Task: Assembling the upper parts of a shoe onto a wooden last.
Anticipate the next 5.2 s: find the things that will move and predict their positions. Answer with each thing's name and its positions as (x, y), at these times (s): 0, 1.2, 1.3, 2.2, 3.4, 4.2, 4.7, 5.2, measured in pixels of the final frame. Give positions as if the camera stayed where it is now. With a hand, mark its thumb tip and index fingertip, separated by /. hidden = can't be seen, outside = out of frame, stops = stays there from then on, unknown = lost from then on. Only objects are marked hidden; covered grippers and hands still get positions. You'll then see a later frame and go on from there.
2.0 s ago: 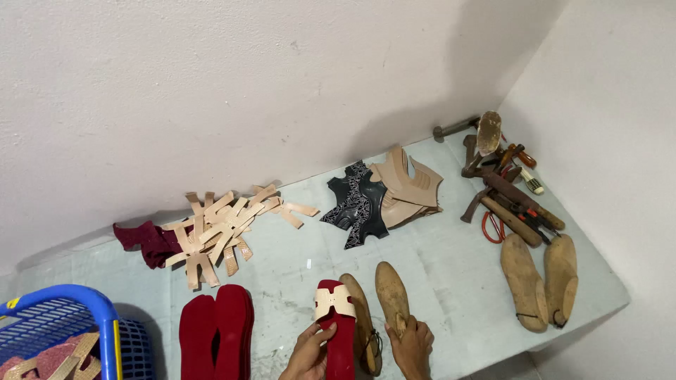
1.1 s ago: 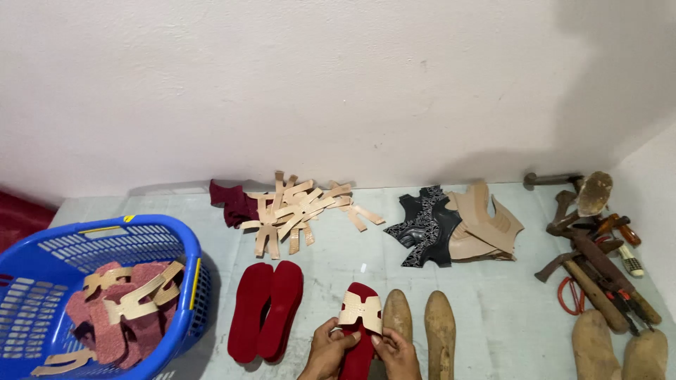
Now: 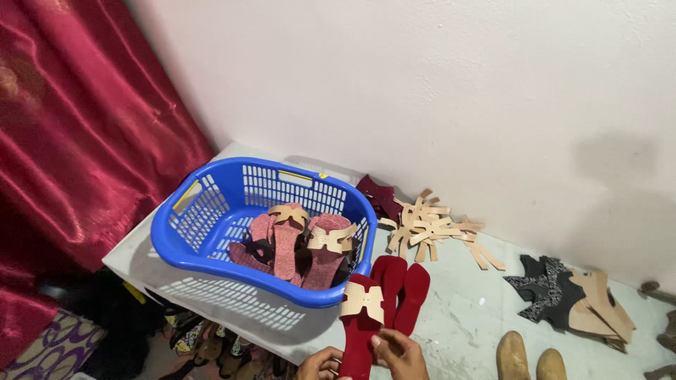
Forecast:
red sandal with cream H-strap: (360, 327) (329, 229) (329, 230) (326, 234) (335, 240) stops
red insole: (393, 289) (393, 289) (393, 289) (393, 289) (393, 296) (392, 306) (403, 309) (421, 318)
left hand: (347, 378)/(347, 362) (322, 248)/(324, 229) (319, 247)/(324, 230) (312, 263)/(311, 245) (389, 314)/(382, 297) (401, 321)/(397, 310) (418, 307)/(417, 303) (432, 304)/(435, 310)
right hand: (376, 340)/(376, 334) (332, 243)/(337, 222) (331, 243)/(334, 224) (320, 261)/(325, 237) (399, 311)/(401, 303) (412, 320)/(411, 309) (419, 331)/(417, 316) (446, 328)/(444, 326)

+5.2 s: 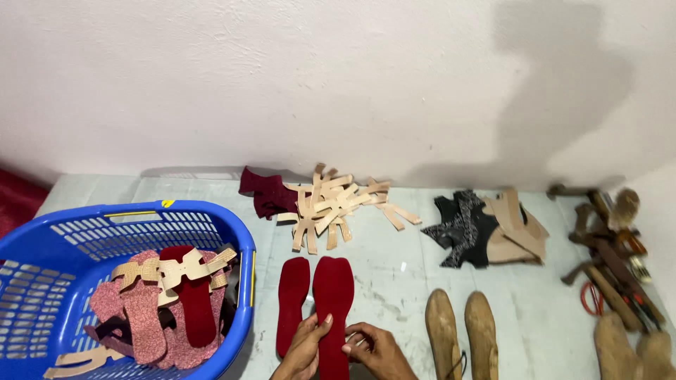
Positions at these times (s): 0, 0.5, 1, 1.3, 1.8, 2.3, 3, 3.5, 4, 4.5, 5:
wooden shoe last with black loop: (443, 336) (443, 336) (443, 336) (452, 331) (450, 321) (454, 305) (418, 271) (411, 273) (408, 276) (405, 270) (380, 268)
red insole: (333, 317) (335, 351) (364, 348) (375, 332) (396, 325) (402, 301) (384, 243) (382, 248) (379, 248) (371, 241) (341, 239)
left hand: (329, 315)/(337, 314) (334, 353)/(337, 352) (371, 352)/(372, 345) (386, 338)/(385, 329) (413, 326)/(410, 322) (419, 300)/(403, 283) (404, 274)/(390, 262) (406, 281)/(381, 261) (450, 311)/(383, 260) (443, 299)/(378, 254) (411, 280)/(356, 258)
right hand: (345, 345)/(345, 337) outside outside/(447, 375) (460, 353)/(474, 339) (453, 333)/(479, 313) (458, 310)/(476, 293) (426, 298)/(451, 259) (419, 300)/(441, 262) (414, 301)/(438, 269) (421, 315)/(437, 256) (413, 312)/(422, 283)

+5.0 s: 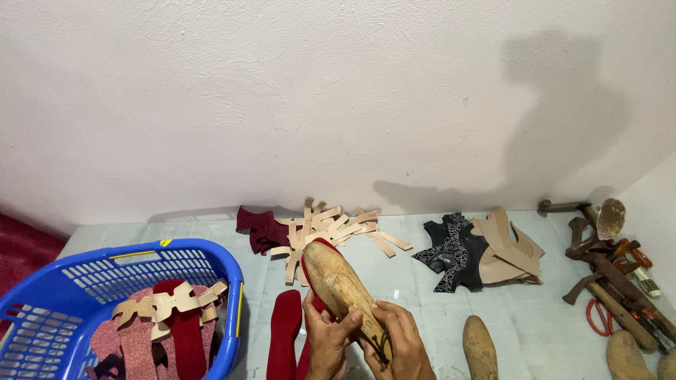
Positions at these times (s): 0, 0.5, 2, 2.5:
wooden shoe last with black loop: (344, 299) (342, 298) (323, 294) (302, 302)
red insole: (307, 272) (323, 250) (303, 242) (315, 280)
left hand: (357, 309)/(315, 290) (334, 301)/(310, 290) (340, 307)/(286, 287) (284, 320)/(267, 274)
right hand: (366, 341)/(375, 312) (362, 347)/(378, 315) (375, 332)/(378, 302) (394, 351)/(396, 349)

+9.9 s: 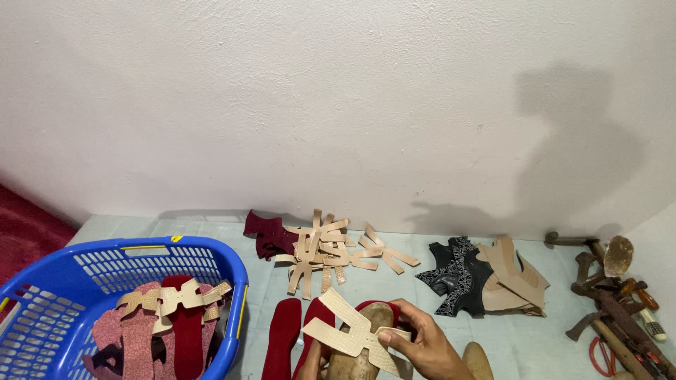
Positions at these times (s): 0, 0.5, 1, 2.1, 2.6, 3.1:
wooden shoe last with black loop: (359, 350) (375, 344) (386, 369) hidden hidden outside
red insole: (384, 307) (382, 323) (385, 356) outside outside (387, 376)
cream H-shaped strap piece: (357, 336) (352, 352) (349, 375) outside outside (363, 375)
right hand: (378, 333)/(376, 313) (391, 349)/(388, 323) (420, 360)/(407, 344) outside/(397, 374) unknown

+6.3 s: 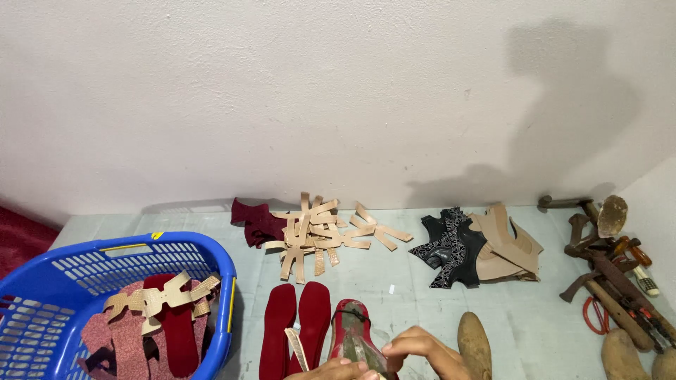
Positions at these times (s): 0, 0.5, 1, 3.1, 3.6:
red insole: (354, 340) (350, 325) (349, 345) hidden hidden
cream H-shaped strap piece: (359, 362) (346, 358) (371, 351) hidden hidden
left hand: outside/(366, 374) (363, 369)/(365, 352) (347, 355)/(342, 332) unknown
right hand: (404, 372)/(389, 344) (391, 370)/(396, 331) (364, 359)/(399, 298) outside outside/(368, 343)

